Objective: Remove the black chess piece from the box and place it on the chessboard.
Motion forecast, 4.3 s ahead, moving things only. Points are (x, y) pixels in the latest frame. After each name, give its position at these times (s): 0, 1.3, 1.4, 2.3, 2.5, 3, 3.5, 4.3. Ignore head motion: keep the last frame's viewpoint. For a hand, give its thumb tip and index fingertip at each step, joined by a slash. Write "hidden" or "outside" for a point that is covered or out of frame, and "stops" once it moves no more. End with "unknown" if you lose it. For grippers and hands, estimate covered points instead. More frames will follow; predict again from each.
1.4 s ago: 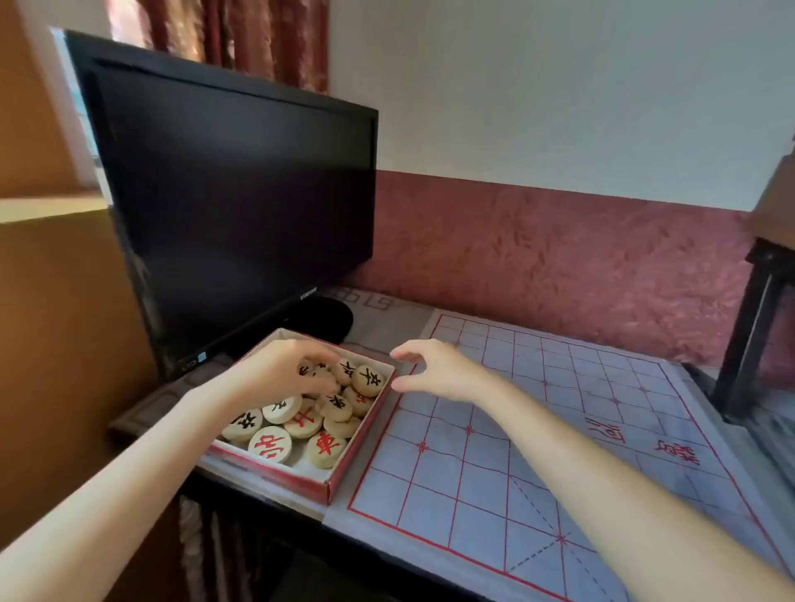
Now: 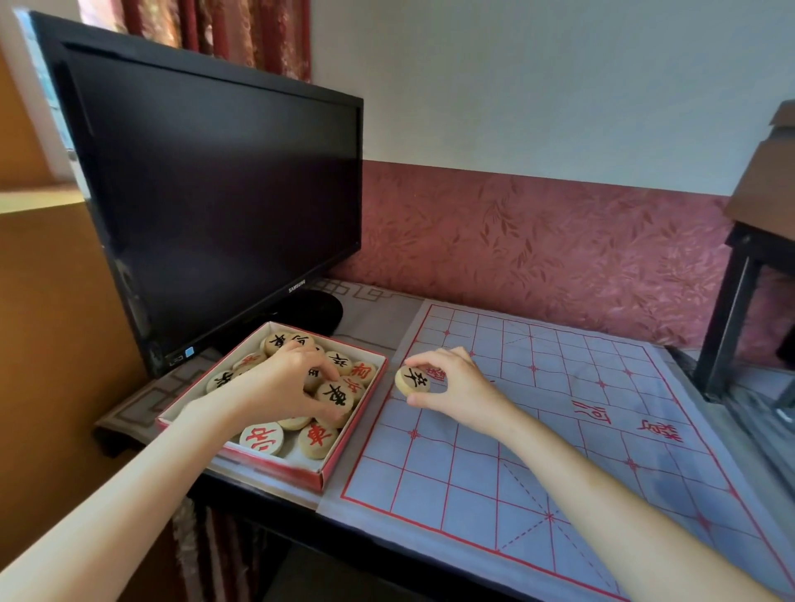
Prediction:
black soldier chess piece: (412, 380) (458, 412) stops
black chariot chess piece: (333, 397) (455, 432) (501, 452) outside outside outside stops
black horse chess piece: hidden (310, 376) (310, 376) (310, 376) (310, 376) (310, 376) (310, 376) (323, 364)
black soldier chess piece: (337, 362) (337, 362) (337, 362) (337, 362) (337, 362) (337, 362) (337, 362) (370, 356)
left hand: (344, 414)/(344, 381) (469, 445)/(466, 407) (516, 466)/(512, 428) outside outside (484, 425)/(493, 411) (308, 381)/(312, 351) (339, 374)/(338, 339)
right hand: (404, 396)/(403, 360) (521, 419)/(518, 390) (570, 432)/(563, 404) outside outside (588, 460)/(574, 428) (367, 376)/(363, 355) (357, 366)/(360, 334)

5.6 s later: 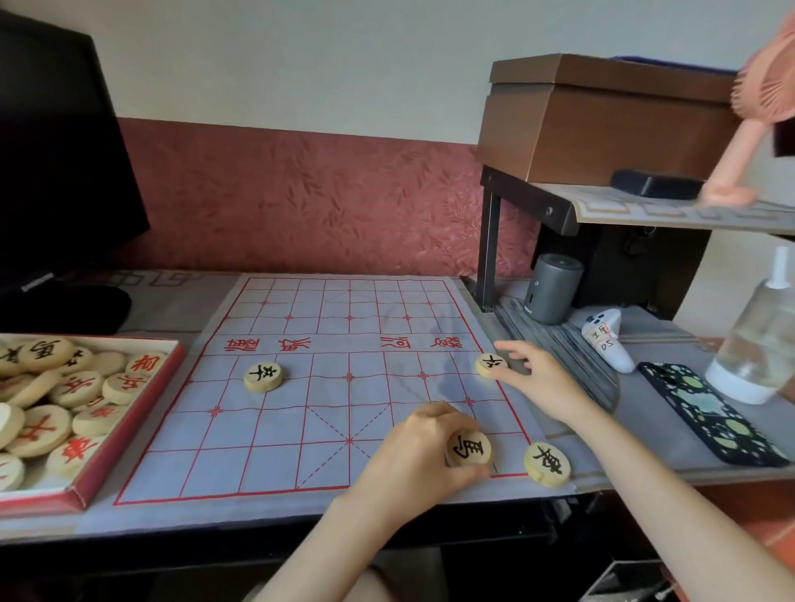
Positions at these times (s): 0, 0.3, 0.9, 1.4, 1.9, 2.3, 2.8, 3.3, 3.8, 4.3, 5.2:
black horse chess piece: (468, 449) (496, 468) stops
black general chess piece: outside outside outside outside outside outside outside outside (204, 416) (345, 461) (341, 478)
black elephant chess piece: hidden hidden hidden hidden hidden (73, 375) (85, 371) (95, 367) (307, 383) (449, 463) (448, 473)
left hand: (495, 460)/(489, 415) (522, 484)/(517, 437) (375, 408)/(386, 385) (43, 413)/(52, 377) (3, 445)/outside (1, 447)/outside (8, 445)/outside (15, 438)/outside (215, 437)/(213, 394) (358, 478)/(357, 431) (345, 493)/(344, 432)
right hand: (491, 370)/(491, 345) (508, 366)/(499, 341) (420, 366)/(408, 343) (168, 388)/(162, 366) (50, 390)/(17, 367) (45, 400)/(32, 378) (82, 354)/(76, 345) (73, 382)/(81, 342) (291, 399)/(295, 363) (441, 484)/(435, 448) (392, 457)/(380, 421)

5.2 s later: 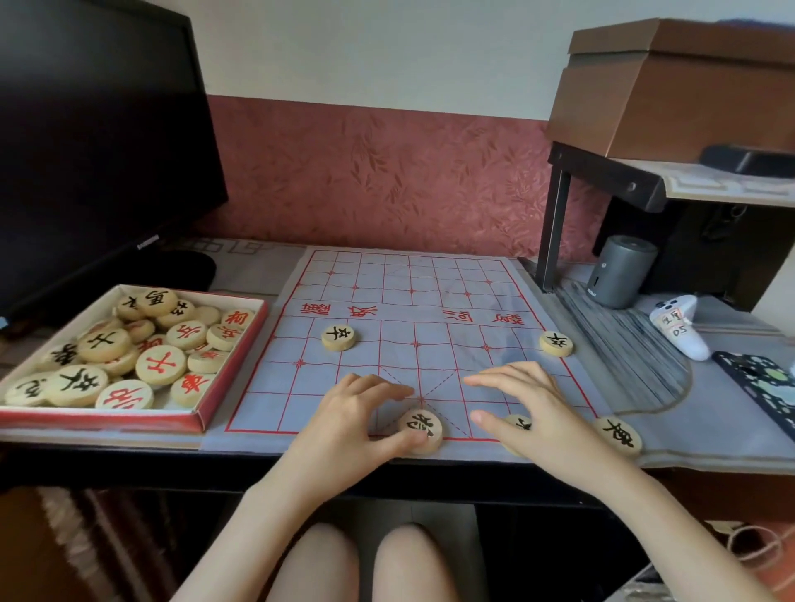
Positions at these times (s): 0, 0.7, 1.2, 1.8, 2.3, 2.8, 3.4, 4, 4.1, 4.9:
black soldier chess piece: (76, 385) (76, 385) (78, 383) (185, 354) (354, 359) (390, 353) (417, 339) stops
black advisor chess piece: (104, 344) (104, 344) (103, 344) (265, 329) (466, 404) (473, 433) stops
left hand: (429, 436)/(421, 387) (86, 396)/(78, 358) (94, 390)/(80, 349) (203, 364)/(185, 333) (368, 367)/(363, 336) (406, 358)/(395, 334) (430, 339)/(414, 319) (264, 309)/(269, 295) (199, 312)/(205, 300) (74, 357)/(70, 329)
right hand: (468, 412)/(456, 378) (199, 355)/(189, 330) (113, 355)/(77, 330) (255, 350)/(248, 311) (455, 428)/(445, 387) (460, 440)/(445, 387) (469, 389)/(454, 362) (349, 349)/(337, 327) (315, 338)/(305, 315) (169, 314)/(145, 283)

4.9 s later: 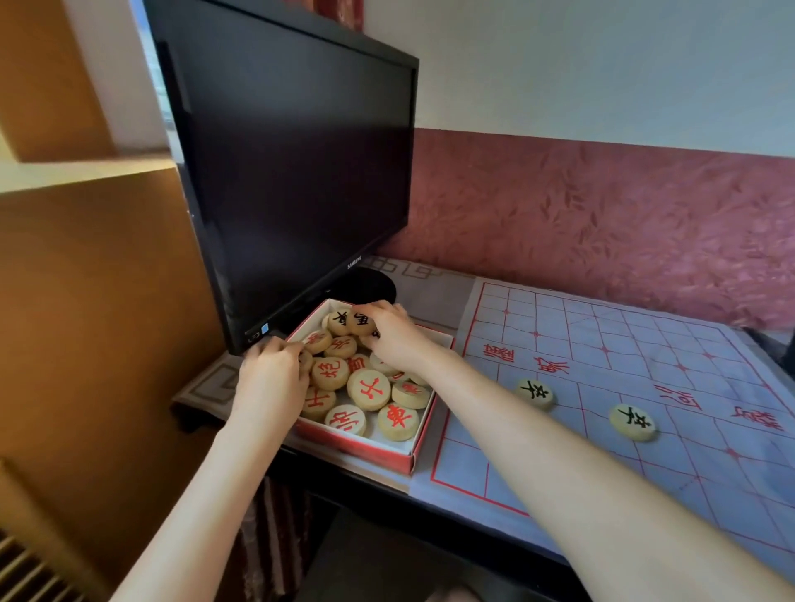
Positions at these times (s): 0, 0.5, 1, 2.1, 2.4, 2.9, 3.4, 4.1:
black elephant chess piece: (301, 363) (304, 364) (384, 367) (436, 416) (503, 456) (541, 512) stops
black horse chess piece: (360, 321) (364, 326) (451, 369) (481, 488) stops
left hand: (301, 364)/(299, 337) (321, 373)/(311, 339) (405, 374)/(397, 338) (460, 432)/(457, 383) (532, 478)/(527, 419) (584, 534)/(581, 480) (422, 419)/(430, 390) (318, 399)/(294, 361)
right hand: (371, 336)/(353, 302) (359, 338)/(364, 297) (444, 390)/(440, 352) (474, 516)/(467, 447) (581, 451)/(565, 419) (623, 468)/(601, 441) (516, 424)/(499, 397) (370, 336)/(373, 312)

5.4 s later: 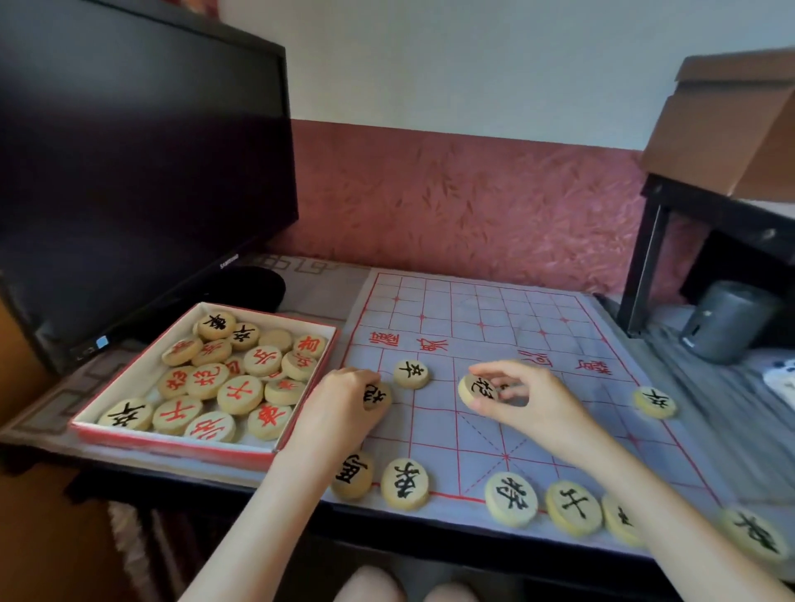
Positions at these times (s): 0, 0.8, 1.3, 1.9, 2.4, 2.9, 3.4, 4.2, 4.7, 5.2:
black cannon chess piece: (479, 390) (636, 433) stops
black soldier chess piece: (125, 416) (125, 416) (125, 416) (136, 412) (156, 414) (155, 411) (159, 408) (212, 373) (250, 371) (353, 350)
black chariot chess piece: (216, 325) (216, 325) (216, 325) (216, 325) (216, 324) (246, 327) (281, 342) (307, 458) (307, 467) (309, 467)
left hand: (388, 393)/(382, 367) (457, 394)/(453, 366) (376, 382)/(379, 359) (152, 412)/(139, 381) (136, 413)/(137, 380) (162, 410)/(167, 368) (168, 422)/(166, 378) (236, 375)/(225, 336) (271, 374)/(262, 332) (366, 352)/(367, 324)
right hand: (467, 400)/(466, 369) (624, 440)/(626, 406) (517, 399)/(512, 367) (274, 350)/(269, 327) (249, 327)/(208, 300) (242, 340)/(233, 308) (267, 361)/(264, 324) (285, 486)/(291, 434) (294, 476)/(297, 412) (390, 378)/(378, 358)

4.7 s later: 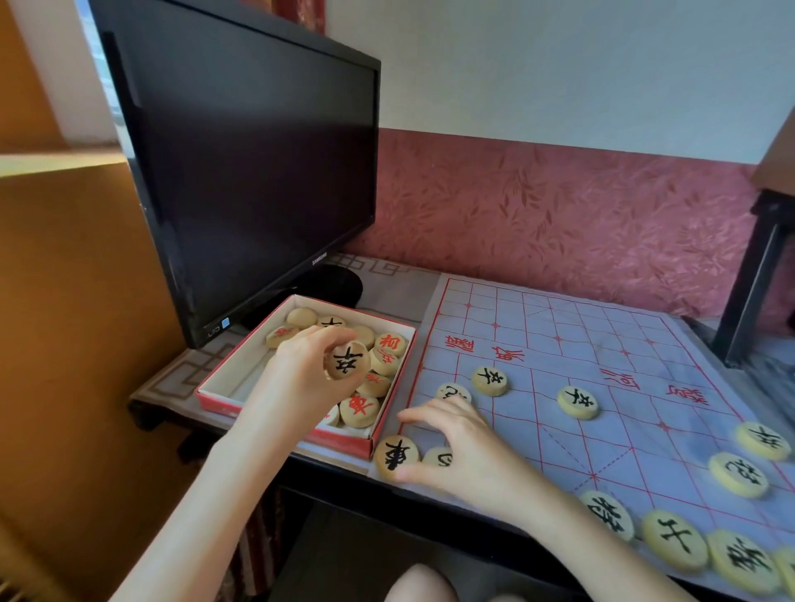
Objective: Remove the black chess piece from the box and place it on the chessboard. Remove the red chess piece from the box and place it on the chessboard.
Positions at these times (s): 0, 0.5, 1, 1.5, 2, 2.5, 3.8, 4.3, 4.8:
black soldier chess piece: (348, 361) (435, 351) (428, 366) stops
black soldier chess piece: (332, 324) (332, 324) (332, 324) (332, 324) (332, 330) (332, 333) (498, 344) (667, 406) (668, 422)
red soldier chess piece: (282, 336) (282, 336) (282, 336) (285, 336) (288, 335) (293, 335) (417, 336) (507, 361) (522, 361)
left hand: (368, 365)/(360, 326) (448, 354)/(449, 327) (437, 366)/(439, 339) (310, 330)/(325, 309) (296, 328)/(293, 328) (310, 334)/(294, 314) (434, 343)/(423, 316) (522, 370)/(512, 342) (540, 368)/(528, 341)
right hand: (390, 463)/(389, 403) (479, 381)/(467, 361) (469, 384)/(458, 363) (382, 332)/(360, 310) (344, 329)/(322, 311) (341, 335)/(328, 312) (485, 351)/(485, 319) (653, 415)/(648, 384) (654, 428)/(650, 395)

